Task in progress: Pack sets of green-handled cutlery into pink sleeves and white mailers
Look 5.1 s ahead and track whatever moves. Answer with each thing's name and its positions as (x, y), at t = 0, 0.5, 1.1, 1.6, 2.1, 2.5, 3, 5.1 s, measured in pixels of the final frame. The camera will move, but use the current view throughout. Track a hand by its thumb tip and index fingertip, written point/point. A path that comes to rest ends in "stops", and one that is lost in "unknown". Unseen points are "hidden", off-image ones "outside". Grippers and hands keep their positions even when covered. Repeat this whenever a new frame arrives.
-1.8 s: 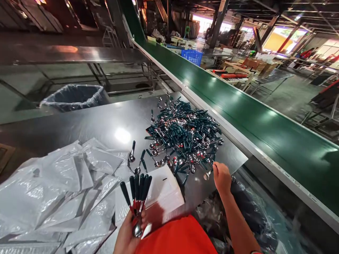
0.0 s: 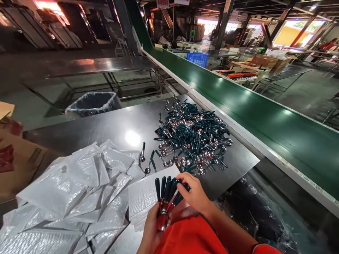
bunch of green-handled spoons: (167, 199) (172, 200) (177, 200) (180, 202) (198, 181) (193, 174) (188, 178) hidden
white bubble mailer: (151, 193) (151, 193) (151, 193) (151, 193) (158, 196) (157, 210) (157, 210) (193, 181)
left hand: (166, 199)/(166, 203) (169, 200)/(169, 206) (173, 202)/(171, 212) (174, 194)/(178, 202) (175, 180)/(178, 182) (170, 189)/(171, 190) (175, 183)/(171, 185) (205, 166)/(202, 160)
right hand: (178, 184)/(176, 182) (181, 186)/(180, 185) (177, 192)/(177, 171) (184, 184)/(184, 185) (208, 170)/(209, 174) (205, 167)/(204, 169) (195, 185)/(193, 181) (245, 176)/(234, 179)

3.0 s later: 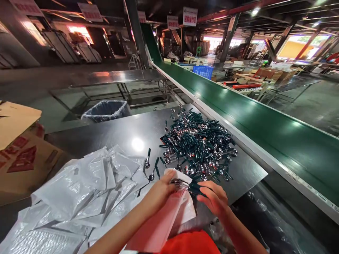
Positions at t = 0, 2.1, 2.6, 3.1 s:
white bubble mailer: (160, 217) (195, 190) (187, 198) (179, 206)
left hand: (179, 192)/(175, 193) (209, 175)/(206, 169) unknown
right hand: (198, 195)/(196, 191) (248, 188)/(238, 191) unknown

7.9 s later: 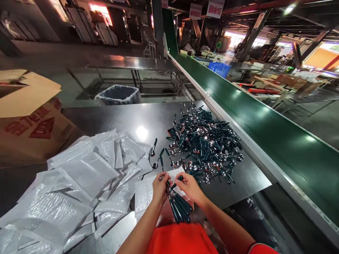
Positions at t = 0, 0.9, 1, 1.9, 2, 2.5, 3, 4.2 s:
bunch of green-handled spoons: (175, 200) (168, 198) (165, 194) (170, 191) (162, 189) (160, 190) (156, 189) (174, 187)
green-handled spoon: hidden hidden hidden hidden (194, 171) (194, 171) (194, 176) (182, 182)
left hand: (169, 170)/(166, 173) (160, 177)/(160, 176) (155, 174)/(155, 173) (172, 189)/(172, 200) (166, 186)/(165, 197) (159, 191)/(163, 196) (155, 191)/(159, 198) (169, 184)/(174, 188)
right hand: (173, 181)/(175, 181) (173, 198)/(172, 201) (177, 194)/(172, 192) (197, 168)/(192, 164) (199, 173)/(196, 173) (201, 177)/(198, 174) (193, 178)/(194, 176) (187, 174)/(184, 165)

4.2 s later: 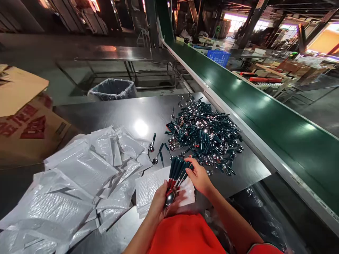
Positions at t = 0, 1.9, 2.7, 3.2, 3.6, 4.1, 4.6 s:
bunch of green-handled spoons: (175, 182) hidden (170, 178) (168, 191) (173, 195) (176, 197) (177, 198)
green-handled spoon: (158, 154) (155, 145) (179, 176) hidden hidden hidden hidden
right hand: (187, 169)/(184, 160) (155, 149)/(155, 147) (181, 163)/(182, 160) (188, 176)/(185, 169) (188, 184)/(185, 177) (187, 183)/(184, 178) (184, 190)/(180, 186)

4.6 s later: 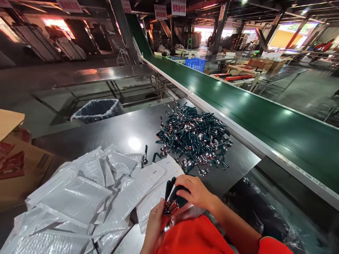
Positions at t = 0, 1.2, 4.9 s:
bunch of green-handled spoons: (172, 200) (185, 181) hidden
white bubble mailer: (138, 190) (154, 186) (177, 200)
left hand: (168, 197)/(172, 206) (153, 175)/(158, 172) (165, 184)/(174, 190)
right hand: (176, 190)/(172, 188) (192, 166)/(193, 172) (190, 178)/(185, 182)

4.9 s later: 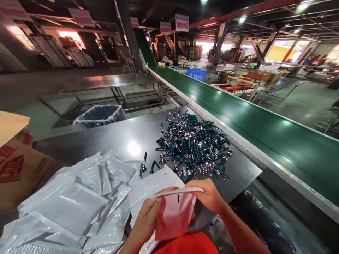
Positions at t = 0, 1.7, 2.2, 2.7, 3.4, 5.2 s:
white bubble mailer: (174, 212) (66, 185) stops
bunch of green-handled spoons: hidden hidden (197, 143) (193, 170) (173, 206) (166, 202)
right hand: (188, 189)/(182, 193) (188, 143)/(197, 142) (192, 142)/(195, 142) (193, 174)/(192, 174) (182, 214)/(171, 215) (170, 206)/(162, 210)

